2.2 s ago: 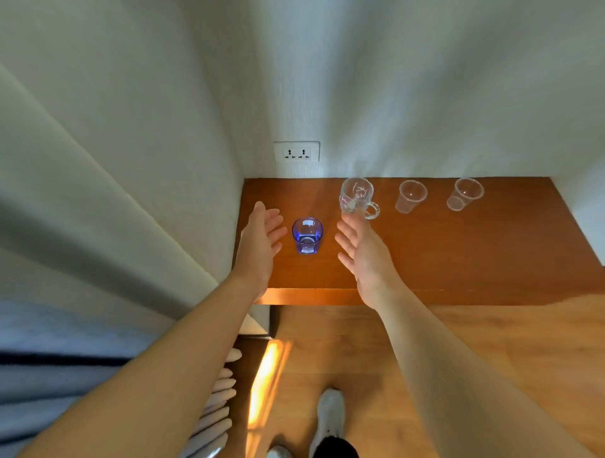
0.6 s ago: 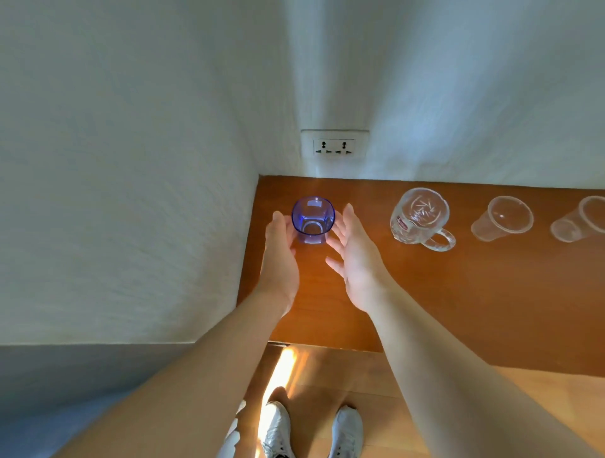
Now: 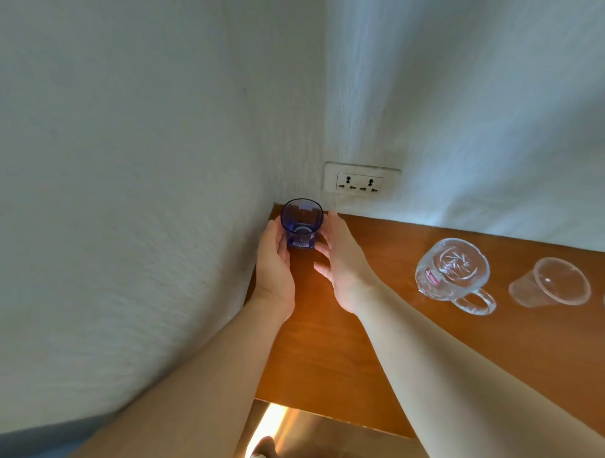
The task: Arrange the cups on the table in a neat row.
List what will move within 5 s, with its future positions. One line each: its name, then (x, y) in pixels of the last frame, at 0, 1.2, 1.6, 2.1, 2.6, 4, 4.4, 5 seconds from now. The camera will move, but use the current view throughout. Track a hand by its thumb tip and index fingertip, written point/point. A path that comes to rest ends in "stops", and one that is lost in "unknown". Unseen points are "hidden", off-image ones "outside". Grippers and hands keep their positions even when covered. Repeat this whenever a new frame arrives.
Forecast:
blue glass cup: (302, 222) (295, 210) stops
clear glass mug with handle: (452, 271) (452, 271) (452, 271) (452, 271) (451, 272) (288, 256) (283, 255) (283, 255)
left hand: (273, 226)/(289, 216) (275, 230)/(277, 225) (355, 261)/(372, 256) (417, 257)/(427, 257) (416, 264)/(427, 258) (250, 266)/(264, 258) (247, 271)/(259, 258) (252, 281)/(273, 274)
right hand: (329, 215)/(309, 219) (349, 226)/(336, 218) (460, 279)/(419, 262) (567, 265)/(507, 258) (525, 262)/(471, 256) (330, 217)/(297, 234) (328, 220)/(295, 237) (364, 229)/(332, 236)

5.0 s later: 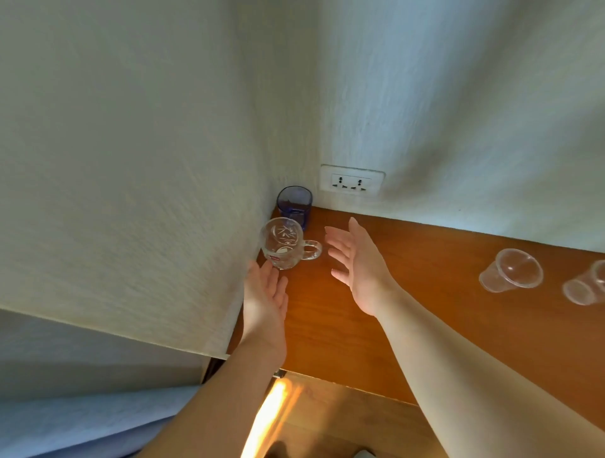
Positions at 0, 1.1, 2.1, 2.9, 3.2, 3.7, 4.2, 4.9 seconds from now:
clear plastic cup: (511, 271) (511, 271) (441, 282) (274, 288) (272, 289) stops
left hand: (255, 261)/(273, 258) (489, 283)/(490, 282) (408, 270)/(420, 273) (221, 290)/(254, 284) (222, 288)/(252, 284) (219, 285)/(245, 286) (241, 298)/(263, 301) (505, 308)/(525, 318)
right hand: (349, 220)/(323, 227) outside/(571, 282) (499, 254)/(452, 267) (298, 254)/(295, 257) (300, 250)/(290, 258) (301, 253)/(285, 269) (331, 256)/(312, 275) outside

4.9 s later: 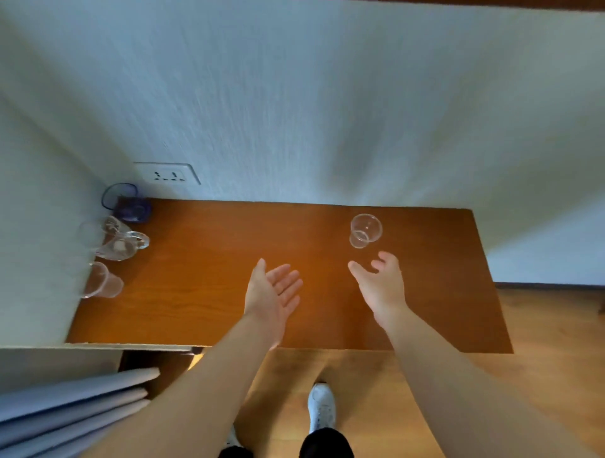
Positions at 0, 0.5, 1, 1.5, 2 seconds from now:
clear plastic cup: (365, 230) (362, 229) (337, 230) (275, 246) (240, 220)
left hand: (263, 262)/(291, 266) (237, 262)/(262, 261) (196, 283)/(224, 279) (104, 321)/(148, 309) (60, 309)/(109, 298)
right hand: (351, 260)/(378, 249) (345, 237)/(373, 211) (320, 237)/(336, 216) (251, 259)/(269, 237) (213, 231)/(237, 206)

